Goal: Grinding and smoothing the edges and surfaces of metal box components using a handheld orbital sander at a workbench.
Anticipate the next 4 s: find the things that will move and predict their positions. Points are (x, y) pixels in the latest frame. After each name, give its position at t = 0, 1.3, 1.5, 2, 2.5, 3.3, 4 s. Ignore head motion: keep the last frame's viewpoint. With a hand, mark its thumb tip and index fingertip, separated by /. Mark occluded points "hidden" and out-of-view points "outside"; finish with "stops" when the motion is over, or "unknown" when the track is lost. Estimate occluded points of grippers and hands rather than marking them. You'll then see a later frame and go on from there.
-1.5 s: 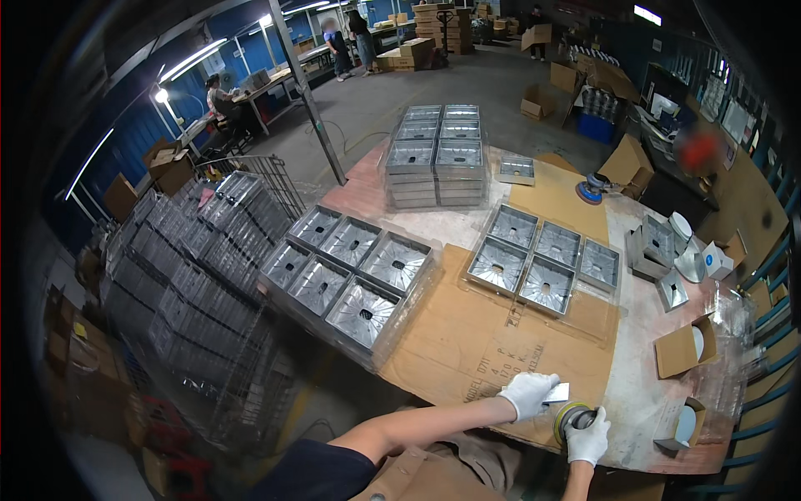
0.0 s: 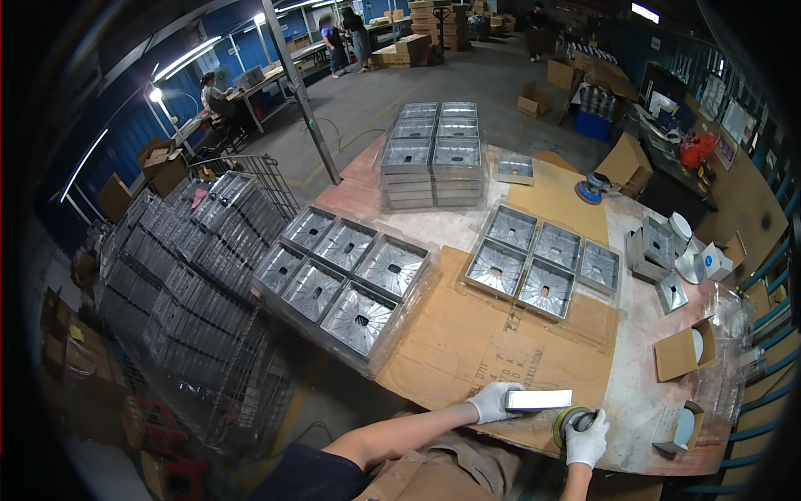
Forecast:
grey and yellow orbital sander: (574, 425) hidden hidden (574, 425) (612, 417) (544, 401) (551, 394)
square silver metal box: (539, 402) (539, 403) (539, 402) (539, 402) (537, 399) (523, 405) (526, 403)
left hand: (525, 413)/(526, 398) (525, 414)/(525, 400) (524, 413)/(526, 399) (525, 415)/(525, 402) (516, 395)/(526, 394) (521, 415)/(525, 399) (518, 412)/(524, 400)

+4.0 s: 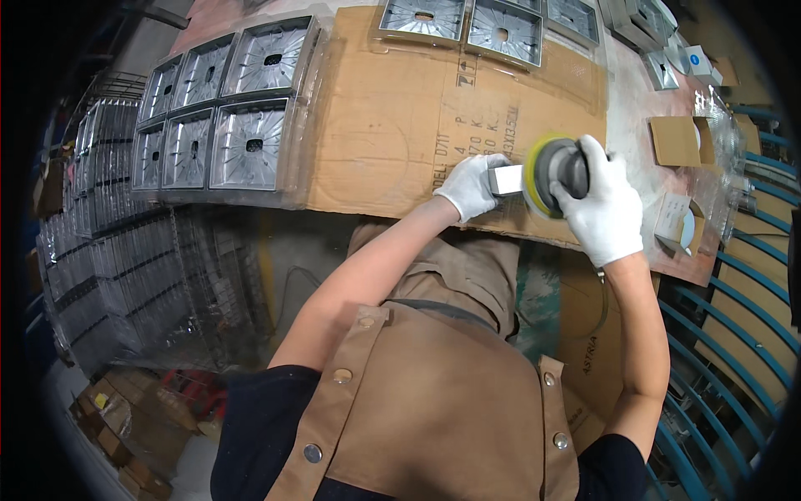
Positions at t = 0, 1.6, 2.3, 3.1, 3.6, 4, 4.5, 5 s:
grey and yellow orbital sander: (558, 174) (516, 205) (505, 189) (526, 196) (522, 195) (500, 186) (524, 182) (614, 186)
square silver metal box: (513, 180) (557, 173) (541, 169) (498, 171) (524, 175) (544, 179) (551, 177) (520, 186)
right hand: (560, 186)/(580, 138) (528, 232)/(533, 182) (511, 212)/(519, 167) (538, 216)/(543, 170) (536, 220)/(541, 170) (510, 216)/(505, 172) (531, 210)/(531, 165) (615, 193)/(634, 162)

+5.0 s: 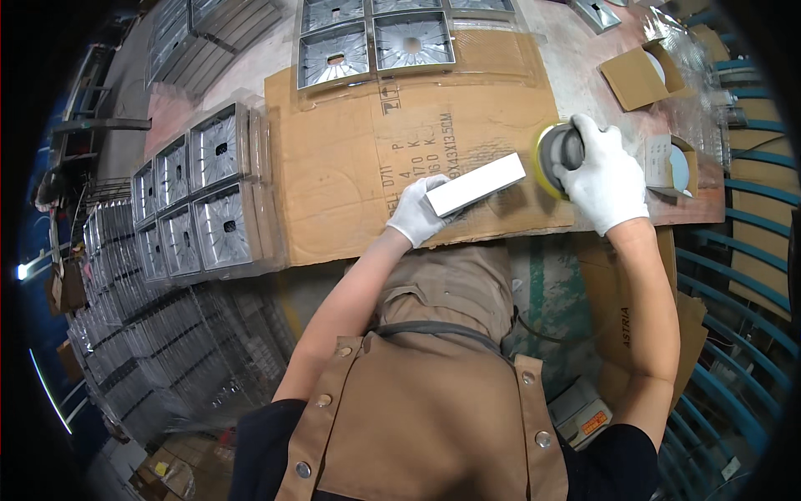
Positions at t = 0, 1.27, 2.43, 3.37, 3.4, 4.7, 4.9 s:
grey and yellow orbital sander: (559, 157) (511, 189) (582, 203) (466, 192) (485, 187) (496, 158) (466, 175)
square silver metal box: (476, 188) (466, 180) (509, 161) (453, 201) (467, 197) (485, 190) (458, 200)
left hand: (461, 214)/(456, 189) (449, 198)/(449, 179) (507, 194)/(481, 169) (473, 207)/(470, 186) stops
right hand: (563, 163)/(572, 122) (521, 203)/(527, 149) (579, 204)/(618, 171) (487, 205)/(481, 156) (496, 196)/(495, 149) (504, 165)/(503, 116) (479, 183)/(479, 134)

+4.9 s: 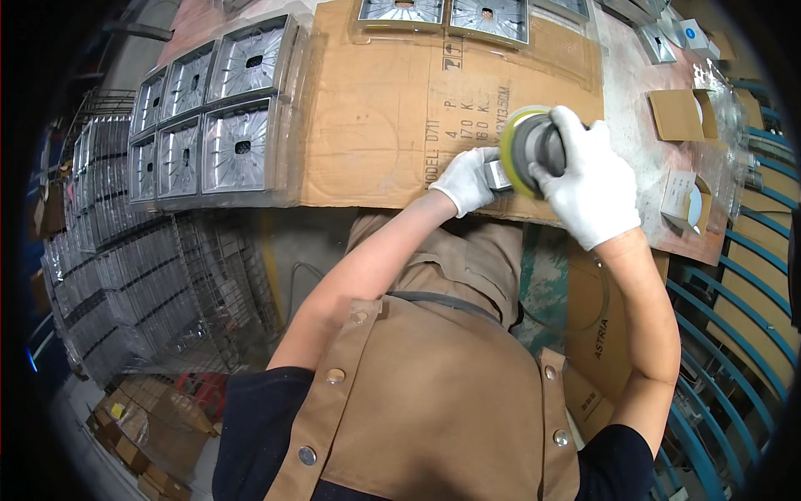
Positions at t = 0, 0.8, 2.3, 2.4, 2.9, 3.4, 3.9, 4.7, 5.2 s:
grey and yellow orbital sander: (534, 152) (558, 184) (514, 192) (543, 190) (549, 158) (560, 155) (584, 192) (608, 218) (605, 223)
square silver metal box: (498, 175) (520, 171) (558, 161) (508, 175) (497, 181) (498, 178) (520, 172) (527, 170) (557, 158)
left hand: (511, 187)/(514, 166) (509, 179)/(512, 173) (511, 188)/(513, 171) (508, 189)/(511, 171) (495, 190)/(500, 171) (501, 198)/(504, 172) (504, 192)/(506, 173) (510, 194)/(509, 150) (543, 180)/(532, 148)
right hand: (544, 163)/(559, 117) (570, 196)/(583, 151) (529, 219)/(532, 161) (554, 206)/(567, 156) (559, 175)/(570, 127) (564, 176)/(577, 134) (588, 206)/(612, 162) (606, 231)/(633, 193) (602, 234)/(639, 202)

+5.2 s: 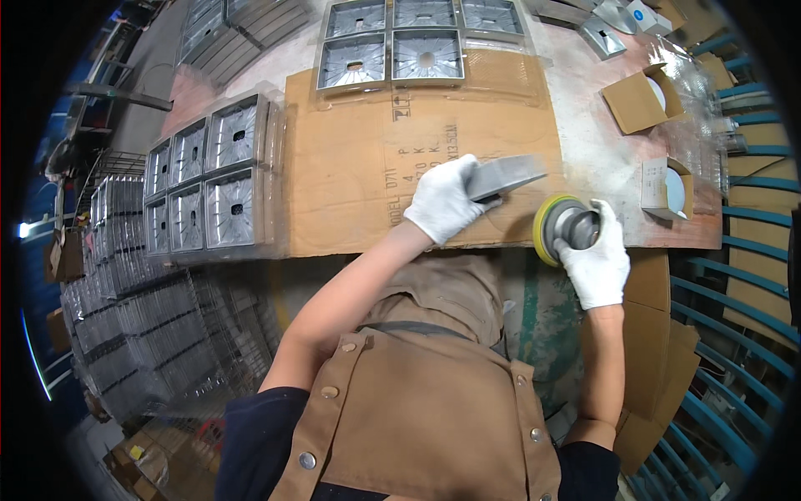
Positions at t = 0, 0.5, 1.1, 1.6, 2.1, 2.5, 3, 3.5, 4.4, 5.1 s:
grey and yellow orbital sander: (564, 229) (507, 195) (467, 193) (479, 222) (451, 214) (451, 220) (452, 206) (573, 192) (536, 204) (535, 204)
square silver metal box: (503, 178) (470, 202) (450, 208) (469, 196) (503, 182) (502, 183) (492, 190) (483, 198) (457, 176) (535, 72)
left hand: (494, 202)/(477, 175) (466, 224)/(460, 205) (468, 216)/(464, 204) (467, 216)/(461, 205) (464, 212)/(462, 207) (466, 214)/(464, 205) (465, 220)/(461, 207) (470, 221)/(462, 198) (453, 207)/(434, 182) (541, 103)/(523, 76)
right hand: (564, 241)/(595, 199) (518, 208)/(529, 153) (480, 211)/(478, 158) (496, 238)/(492, 187) (473, 235)/(461, 188) (471, 242)/(460, 194) (464, 226)/(463, 179) (572, 196)/(598, 155) (538, 210)/(564, 178) (532, 212)/(559, 180)

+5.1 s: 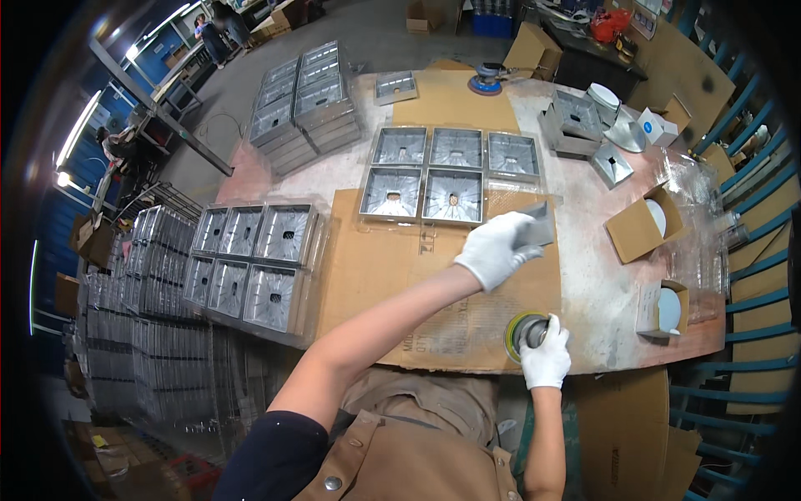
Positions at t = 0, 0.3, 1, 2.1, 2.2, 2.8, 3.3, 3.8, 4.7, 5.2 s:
square silver metal box: (531, 227) (512, 197) stops
left hand: (536, 251)/(525, 225) (530, 226)/(530, 224) (532, 245)/(530, 215) (439, 318)/(435, 292) stops
right hand: (526, 343)/(553, 314) (522, 340)/(548, 311) (522, 338)/(550, 311) (530, 337)/(559, 314) (531, 338)/(560, 315) (544, 321)/(549, 302) stops

